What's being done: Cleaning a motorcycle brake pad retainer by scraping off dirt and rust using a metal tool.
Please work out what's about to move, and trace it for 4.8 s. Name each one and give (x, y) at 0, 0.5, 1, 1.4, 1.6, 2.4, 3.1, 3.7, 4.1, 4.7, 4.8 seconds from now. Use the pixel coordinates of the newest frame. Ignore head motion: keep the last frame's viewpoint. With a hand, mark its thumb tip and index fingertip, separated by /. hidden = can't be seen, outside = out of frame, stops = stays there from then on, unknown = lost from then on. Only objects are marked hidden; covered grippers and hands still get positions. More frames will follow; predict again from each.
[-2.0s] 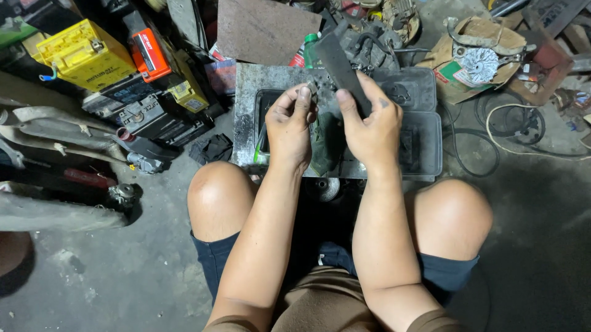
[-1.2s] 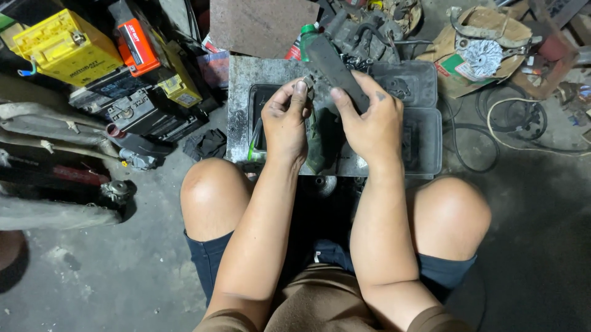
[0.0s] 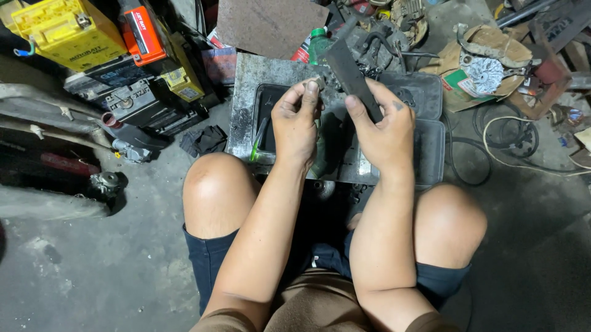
black wire brush: (353, 79) (343, 84) (353, 78) (355, 80) (344, 81) (339, 81) (343, 83) (341, 91) (343, 87) (377, 74) (398, 71)
small metal brake pad retainer: (321, 83) (323, 86) (325, 85) (323, 84) (323, 85) (317, 88) (320, 88) (316, 87) (317, 86) (326, 86) (337, 90)
left hand: (314, 84)/(318, 81) (320, 84)/(323, 82) (316, 85)/(320, 84) (313, 85)/(316, 83) (316, 84)/(318, 83) (311, 86)/(315, 88) (313, 89)/(318, 88) (313, 90)/(319, 88) (312, 87)/(318, 86) (313, 88)/(320, 85) (323, 93)/(328, 90)
right hand: (348, 97)/(354, 82) (339, 103)/(346, 88) (349, 96)/(357, 80) (352, 99)/(362, 83) (340, 100)/(348, 85) (337, 102)/(344, 86) (341, 103)/(349, 86) (335, 108)/(342, 90) (337, 106)/(347, 89) (367, 95)/(366, 85) (374, 94)/(372, 85)

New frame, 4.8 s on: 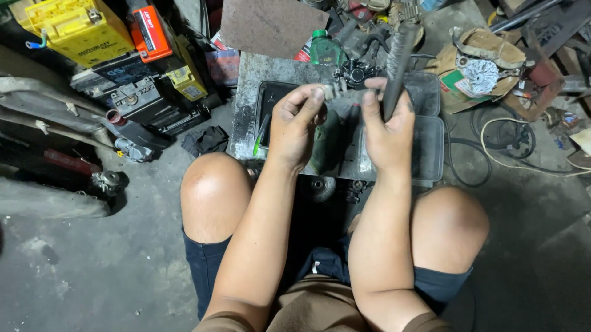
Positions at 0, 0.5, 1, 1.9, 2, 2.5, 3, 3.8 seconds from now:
black wire brush: (396, 70) (395, 75) (380, 75) (349, 86) (353, 83) (348, 89) (351, 88) (354, 87)
left hand: (321, 92)/(327, 89) (350, 116)/(344, 99) (324, 93)/(328, 85) (318, 91)/(322, 88) (317, 90)/(321, 88) (322, 93)/(325, 90) stops
right hand: (372, 93)/(370, 85) (355, 100)/(356, 99) (361, 98)/(354, 95) (347, 99)/(356, 80) (353, 96)/(364, 79) (344, 102)/(354, 85) (345, 103)/(358, 83) (346, 104)/(362, 83)

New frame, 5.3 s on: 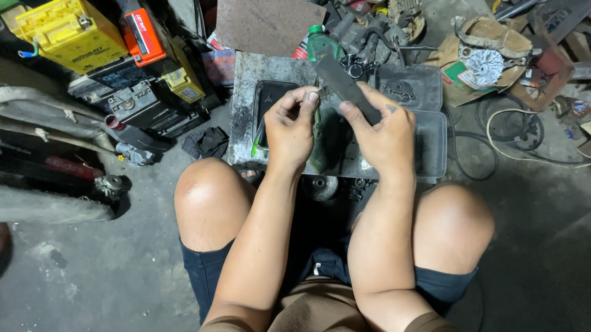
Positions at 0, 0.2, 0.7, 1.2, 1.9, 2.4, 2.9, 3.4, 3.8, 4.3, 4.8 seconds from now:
black wire brush: (347, 89) (347, 91) (389, 68) (405, 73) (410, 71) (373, 63) (335, 86) (347, 80) (344, 81) (336, 86) (331, 87)
small metal brake pad retainer: (324, 92) (321, 90) (337, 94) (353, 108) (352, 105) (333, 90) (319, 93) (322, 86) (320, 86) (313, 87) (311, 88)
left hand: (315, 93)/(318, 90) (315, 92)/(318, 88) (330, 93)/(333, 91) (350, 110)/(359, 104) (344, 113)/(353, 95) (325, 103)/(332, 82) (321, 100)/(319, 83) (323, 96)/(320, 78) (319, 96)/(316, 79) stops
right hand: (341, 106)/(355, 86) (344, 104)/(355, 86) (375, 87)/(379, 90) (363, 104)/(363, 100) (362, 99)/(370, 88) (396, 97)/(360, 101) (336, 103)/(343, 80) (343, 97)/(351, 72) (340, 99)/(349, 75) (333, 102)/(341, 75) (329, 102)/(338, 78)

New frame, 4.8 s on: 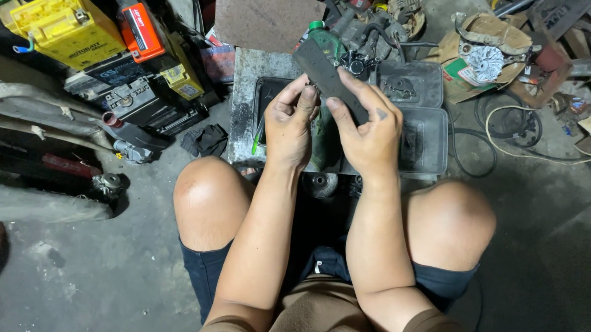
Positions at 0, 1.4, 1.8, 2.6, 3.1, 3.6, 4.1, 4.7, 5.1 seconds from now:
black wire brush: (331, 81) (336, 77) (331, 81) (338, 77) (333, 81) (353, 68) (347, 71) (321, 84) (322, 84)
small metal brake pad retainer: (310, 83) (315, 80) (311, 82) (315, 80) (313, 82) (337, 89) (321, 90) (309, 93) (307, 91)
left hand: (314, 89)/(312, 74) (318, 89)/(312, 72) (317, 87)/(310, 71) (318, 90)/(311, 73) (315, 89)/(307, 72) (331, 96)/(335, 84) (306, 85)/(312, 88) (300, 86)/(303, 87) (296, 86)/(299, 86)
right hand: (329, 97)/(338, 72) (333, 91)/(346, 67) (330, 93)/(341, 70) (334, 91)/(346, 69) (330, 95)/(340, 70) (348, 89)/(352, 79) (342, 90)/(346, 82) (317, 102)/(331, 83) (316, 100)/(329, 82)

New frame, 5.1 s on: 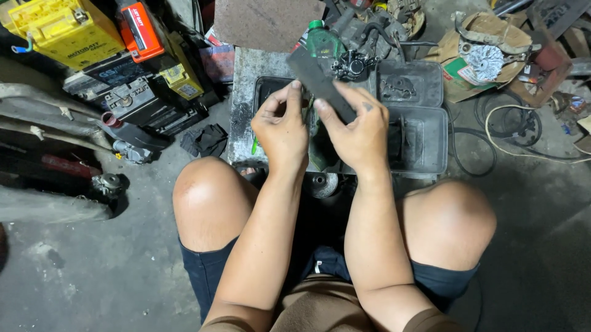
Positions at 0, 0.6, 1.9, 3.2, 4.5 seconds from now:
black wire brush: (321, 85) (319, 83) (313, 80) (312, 78) (324, 66)
small metal brake pad retainer: (307, 91) (307, 94) (300, 82) (297, 80) (297, 75)
left hand: (296, 86)/(299, 87) (299, 85)/(300, 85) (298, 85)/(299, 85) (293, 84)/(299, 84) (283, 82)/(287, 82)
right hand: (316, 101)/(328, 83) (315, 100)/(328, 82) (309, 102)/(316, 84) (310, 95)/(315, 77) (318, 88)/(322, 72)

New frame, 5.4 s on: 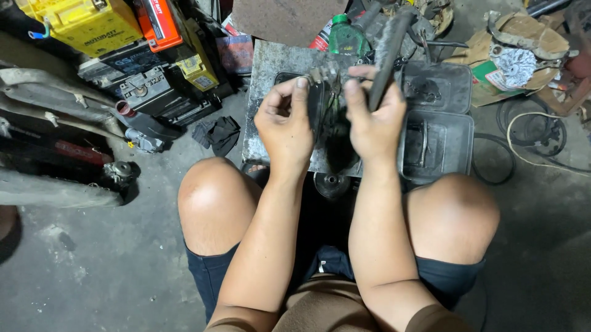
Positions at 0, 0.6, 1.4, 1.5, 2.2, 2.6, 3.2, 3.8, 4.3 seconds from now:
black wire brush: (389, 60) (406, 64) (411, 66) (417, 67) (405, 69) (405, 71) (427, 67) (433, 68) (434, 68)
small metal brake pad retainer: (322, 77) (350, 86) (350, 94) (352, 94) (351, 97) (353, 97) (372, 96) (381, 102) (380, 101)
left hand: (301, 80)/(305, 81) (347, 98)/(340, 88) (317, 86)/(336, 77) (325, 88)/(337, 78) (355, 91)/(359, 106) (356, 93)/(362, 111) (357, 96)/(372, 88) (375, 115)/(378, 95) (376, 114)/(373, 97)
right hand: (350, 82)/(351, 74) (366, 88)/(369, 89) (370, 95)/(371, 100) (374, 92)/(374, 97) (372, 93)/(373, 102) (371, 94)/(372, 100) (390, 87)/(389, 92) (393, 89)/(393, 90) (397, 90)/(397, 92)

